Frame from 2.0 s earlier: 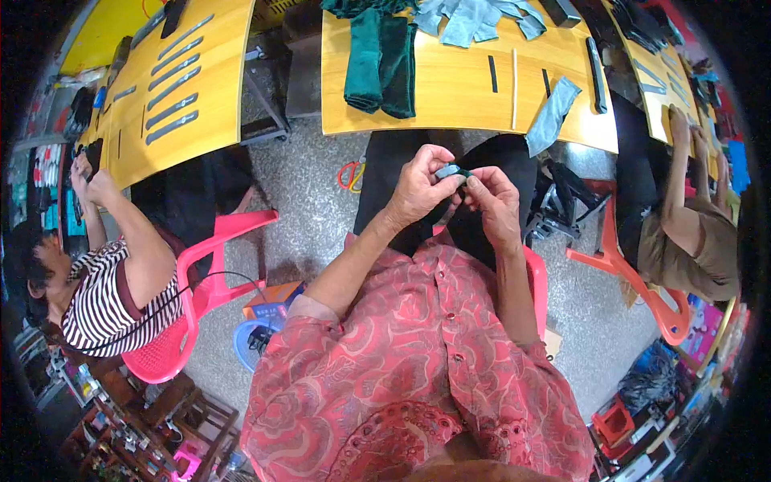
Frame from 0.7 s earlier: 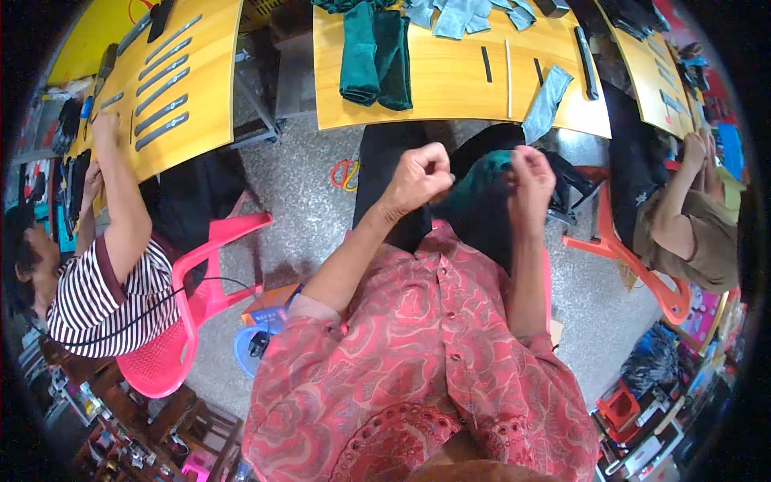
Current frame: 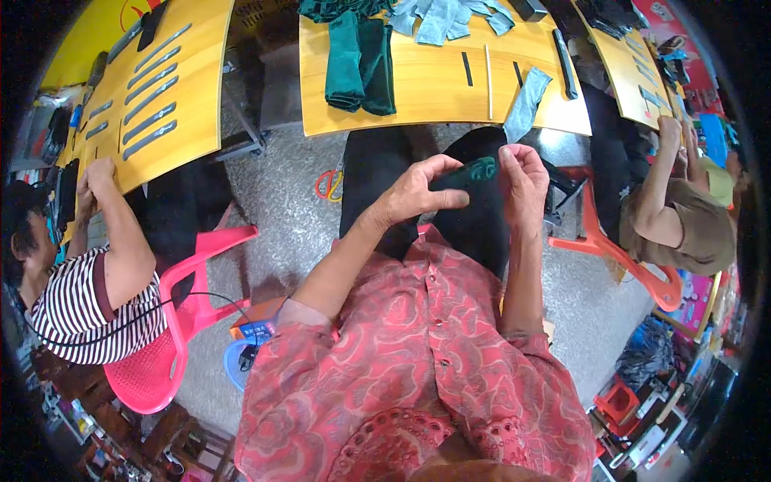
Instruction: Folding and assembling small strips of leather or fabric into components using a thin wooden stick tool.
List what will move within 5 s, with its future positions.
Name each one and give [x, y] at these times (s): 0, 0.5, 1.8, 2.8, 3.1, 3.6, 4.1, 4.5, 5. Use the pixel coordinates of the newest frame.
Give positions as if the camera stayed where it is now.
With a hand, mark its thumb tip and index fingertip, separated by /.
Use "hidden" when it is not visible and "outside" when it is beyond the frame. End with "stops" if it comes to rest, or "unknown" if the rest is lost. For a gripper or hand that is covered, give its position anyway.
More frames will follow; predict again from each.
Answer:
dark green velvet strip: [460, 178] [445, 165] [418, 169] [439, 173] [416, 178] [402, 172] [399, 170] [401, 171] [422, 166]
thin wooden stick: [489, 82] [489, 82] [491, 147] [470, 169] [459, 171] [423, 197] [417, 202] [418, 198] [443, 187]
left hand: [465, 197]/[463, 172] [439, 179]/[453, 156] [394, 125]/[440, 122] [437, 149]/[447, 144] [412, 136]/[430, 142] [389, 129]/[409, 135] [390, 133]/[408, 133] [394, 135]/[415, 132] [414, 138]/[435, 143]
right hand: [505, 151]/[505, 151] [498, 97]/[507, 96] [480, 164]/[478, 155] [443, 193]/[453, 194] [450, 194]/[440, 190] [453, 220]/[444, 200] [452, 231]/[441, 209] [452, 230]/[438, 205] [453, 206]/[451, 190]

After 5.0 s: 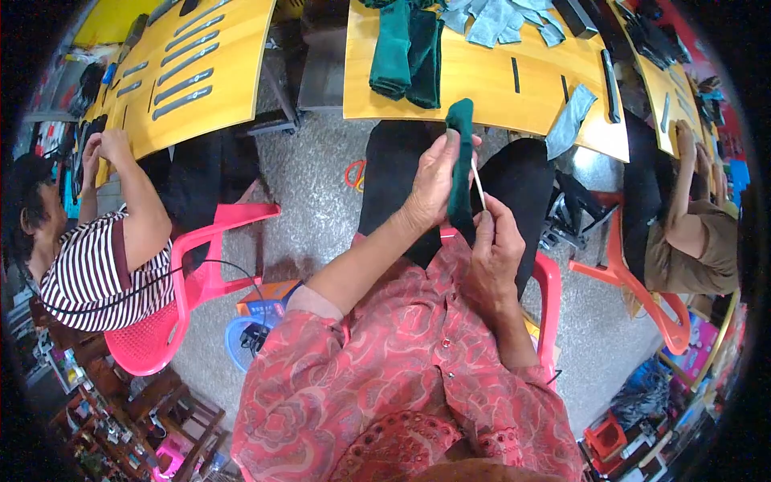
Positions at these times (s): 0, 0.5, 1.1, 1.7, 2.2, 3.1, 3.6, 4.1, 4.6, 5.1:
dark green velvet strip: [460, 166] [493, 184] [481, 189] [492, 196] [484, 187] [473, 190] [492, 189] [498, 192] stops
thin wooden stick: [479, 190] [507, 202] [496, 202] [504, 205] [495, 200] [483, 202] hidden hidden hidden [509, 206]
left hand: [456, 136]/[476, 145] [501, 190]/[474, 186] [481, 153]/[468, 173] [494, 173]/[482, 177] [487, 160]/[483, 154] [494, 167]/[491, 169] [497, 173]/[492, 172] [500, 183]/[489, 178] [495, 177]/[489, 169] [502, 183]/[482, 185]
right hand: [487, 212]/[486, 195] [508, 207]/[508, 200] [499, 208]/[498, 201] [508, 208]/[506, 203] [497, 206]/[497, 194] [484, 212]/[482, 203] [499, 209]/[498, 204] [502, 211]/[502, 207] stops

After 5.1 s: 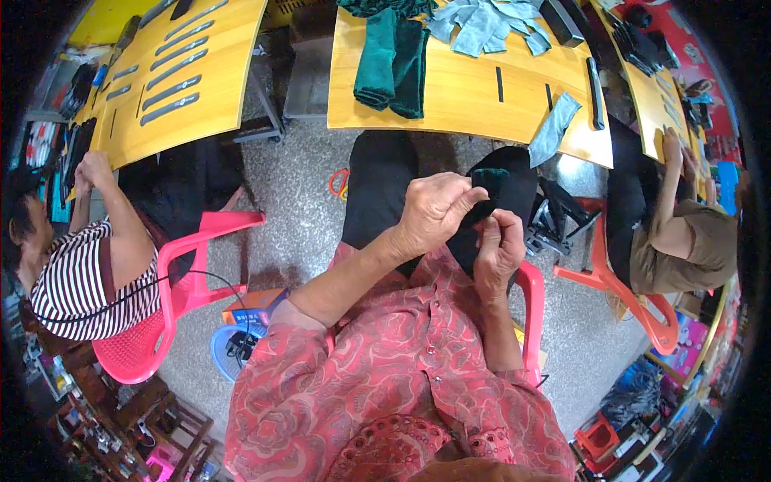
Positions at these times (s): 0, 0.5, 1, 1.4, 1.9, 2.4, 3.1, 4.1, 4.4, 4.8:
dark green velvet strip: [482, 202] [477, 206] [475, 201] [474, 202] [457, 192] [449, 221] [463, 185] [482, 183] [474, 185] [475, 188]
thin wooden stick: [492, 214] [491, 214] [494, 214] [486, 211] [476, 207] [453, 237] [476, 205] [485, 205] stops
left hand: [485, 193]/[464, 195] [480, 196]/[483, 181] [469, 184]/[470, 180] [472, 185]/[470, 175] [453, 163]/[450, 158] [472, 187]/[472, 184] [455, 160]/[464, 160] [478, 180]/[476, 176] [464, 173]/[461, 173] [469, 176]/[464, 180]
right hand: [490, 218]/[489, 215] [490, 218]/[491, 214] [493, 219]/[493, 213] [487, 219]/[485, 214] [488, 217]/[486, 211] [481, 243]/[469, 235] [475, 210]/[469, 208] [486, 209]/[479, 208] [481, 212]/[475, 212] [486, 213]/[482, 212]

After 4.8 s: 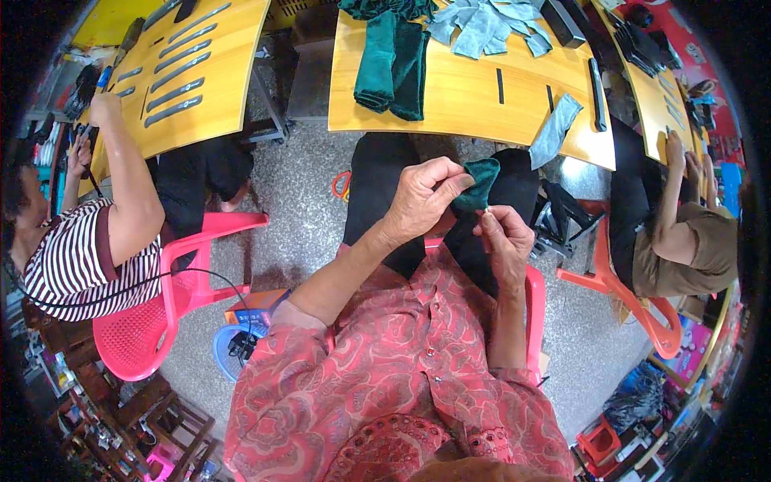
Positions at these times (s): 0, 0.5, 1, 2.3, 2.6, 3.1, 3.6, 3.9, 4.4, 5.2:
dark green velvet strip: [475, 189] [480, 191] [472, 191] [476, 199] [473, 200] [465, 199] [461, 207] [465, 212] [466, 198] [456, 192]
left hand: [468, 178]/[464, 182] [477, 192]/[460, 195] [470, 179]/[464, 180] [471, 188]/[469, 196] [478, 191]/[486, 180] [476, 193]/[479, 162] [467, 178]/[474, 169] [476, 188]/[481, 186] [467, 176]/[474, 174] [465, 170]/[462, 166]
right hand: [486, 215]/[482, 214] [490, 214]/[486, 213] [484, 215]/[479, 214] [485, 215]/[477, 215] [482, 216]/[474, 217] [479, 218]/[470, 219] [475, 220]/[464, 223] [477, 221]/[466, 224] [476, 217]/[474, 217] [472, 212]/[470, 212]

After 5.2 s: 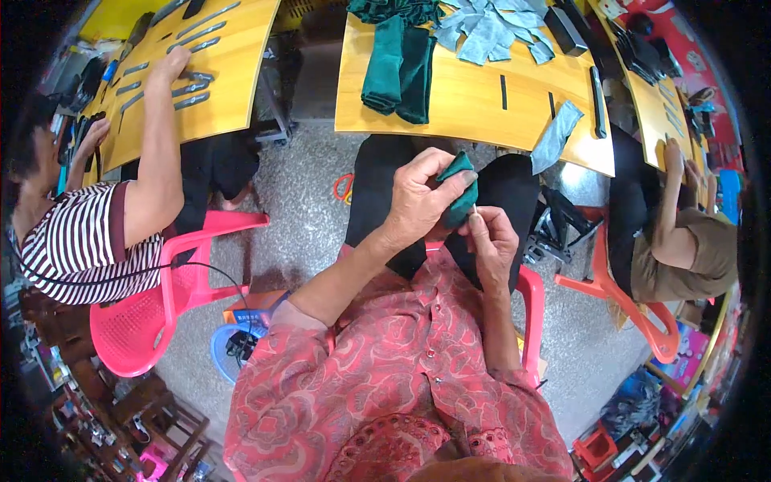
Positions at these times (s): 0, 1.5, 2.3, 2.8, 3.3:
dark green velvet strip: [459, 195] [437, 89] [415, 76] stops
thin wooden stick: [475, 210] [484, 32] [475, 33] [567, 33] [548, 151]
light blue fabric strip: hidden hidden hidden [526, 39] [485, 172]
left hand: [468, 174]/[464, 170] [422, 136]/[425, 138] [417, 139]/[423, 137] [435, 155]/[439, 154] [443, 156]/[452, 145]
right hand: [473, 216]/[471, 215] [461, 40]/[461, 46] [470, 48]/[485, 50] [542, 38]/[535, 40] [532, 165]/[517, 166]

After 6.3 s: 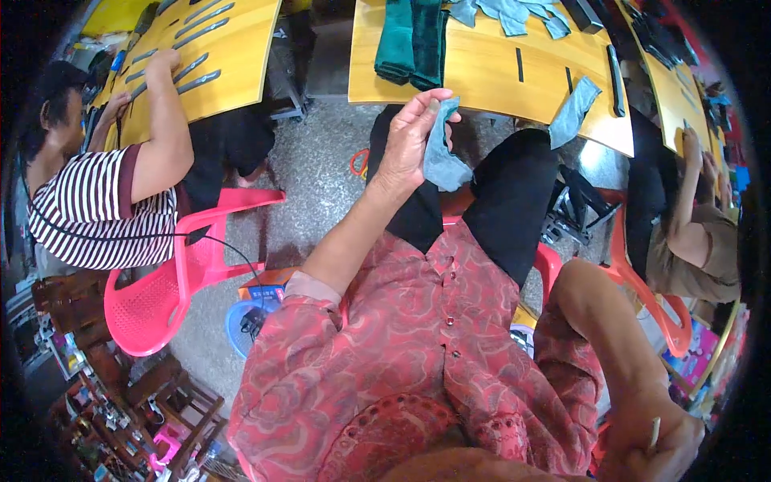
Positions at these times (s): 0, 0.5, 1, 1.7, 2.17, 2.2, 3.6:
thin wooden stick: [654, 434] hidden hidden [478, 120] [521, 124] [521, 125] [529, 133]
light blue fabric strip: [441, 151] [427, 148] [428, 137] [444, 143] [468, 130] [467, 133] [483, 135]
left hand: [432, 102]/[443, 93] [402, 102]/[414, 90] [425, 89]/[436, 83] [447, 102]/[454, 100] [468, 128]/[469, 124] [468, 127]/[470, 125] [480, 148]/[478, 133]

